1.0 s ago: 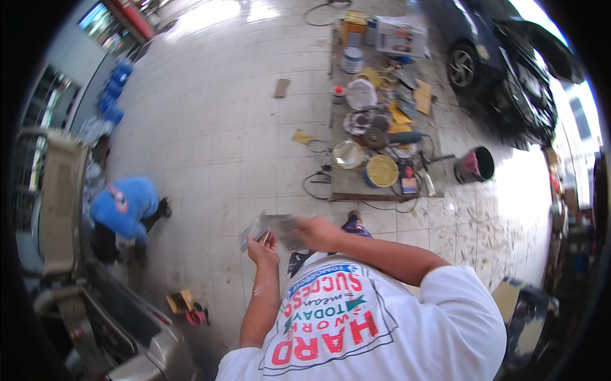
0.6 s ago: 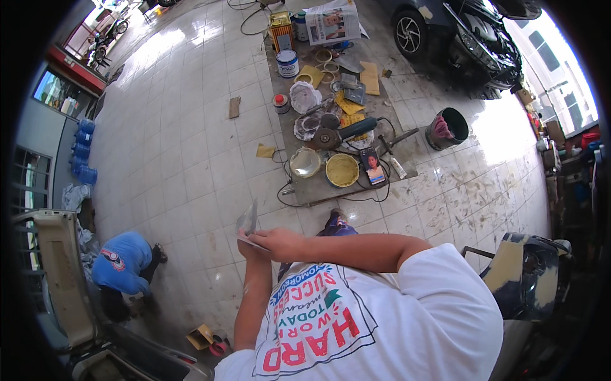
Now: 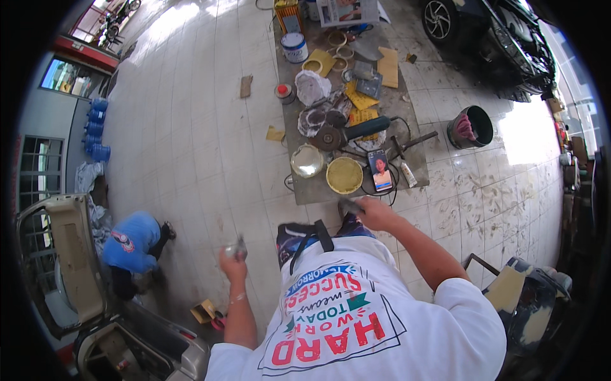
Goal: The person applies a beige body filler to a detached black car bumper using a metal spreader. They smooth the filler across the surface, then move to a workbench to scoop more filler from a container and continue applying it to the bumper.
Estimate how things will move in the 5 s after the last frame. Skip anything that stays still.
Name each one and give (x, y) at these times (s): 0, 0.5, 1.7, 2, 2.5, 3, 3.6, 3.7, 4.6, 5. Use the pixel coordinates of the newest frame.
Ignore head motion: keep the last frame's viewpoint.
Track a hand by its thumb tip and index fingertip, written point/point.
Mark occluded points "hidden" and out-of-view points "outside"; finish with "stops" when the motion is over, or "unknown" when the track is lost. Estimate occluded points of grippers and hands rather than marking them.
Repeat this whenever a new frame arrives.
large metal spreader: (239, 248) (291, 207) (327, 208) (327, 208) (327, 208) (290, 206) (263, 229) (265, 232) (222, 188) (212, 189)
small metal spreader: (349, 206) (344, 184) (353, 181) (354, 177) (376, 178) (370, 172) (363, 173) (365, 174) (287, 210) (278, 198)
open can of beige body filler: (345, 175) (345, 175) (334, 172) (331, 171) (330, 171) (331, 179) stops
left hand: (236, 251)/(230, 249) (298, 215)/(292, 202) (353, 199)/(333, 166) (353, 199)/(333, 165) (350, 201)/(326, 172) (298, 214)/(290, 206) (263, 217)/(261, 219) (262, 217)/(260, 221) (259, 175)/(263, 161) (253, 181)/(255, 166)
right hand: (357, 212)/(348, 195) (354, 197)/(340, 186) (361, 181)/(354, 172) (358, 181)/(352, 172) (379, 182)/(380, 174) (376, 180)/(373, 171) (368, 182)/(368, 169) (369, 184)/(370, 170) (310, 242)/(273, 231) (301, 238)/(264, 209)

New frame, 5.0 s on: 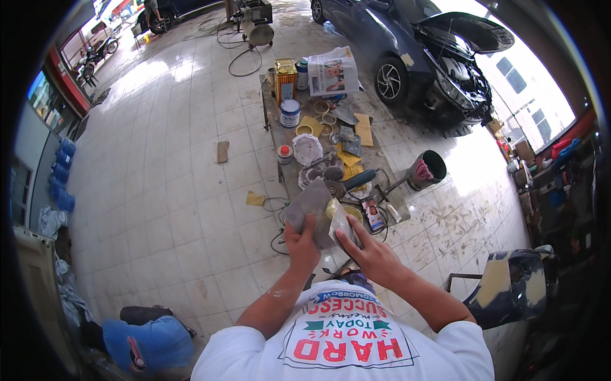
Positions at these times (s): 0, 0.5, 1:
small metal spreader: (340, 224) (378, 204) (366, 236)
left hand: (309, 215)/(305, 205) (299, 208)/(293, 197) (312, 216)/(301, 203)
right hand: (357, 256)/(337, 230) (376, 231)/(383, 200) (364, 252)/(369, 219)

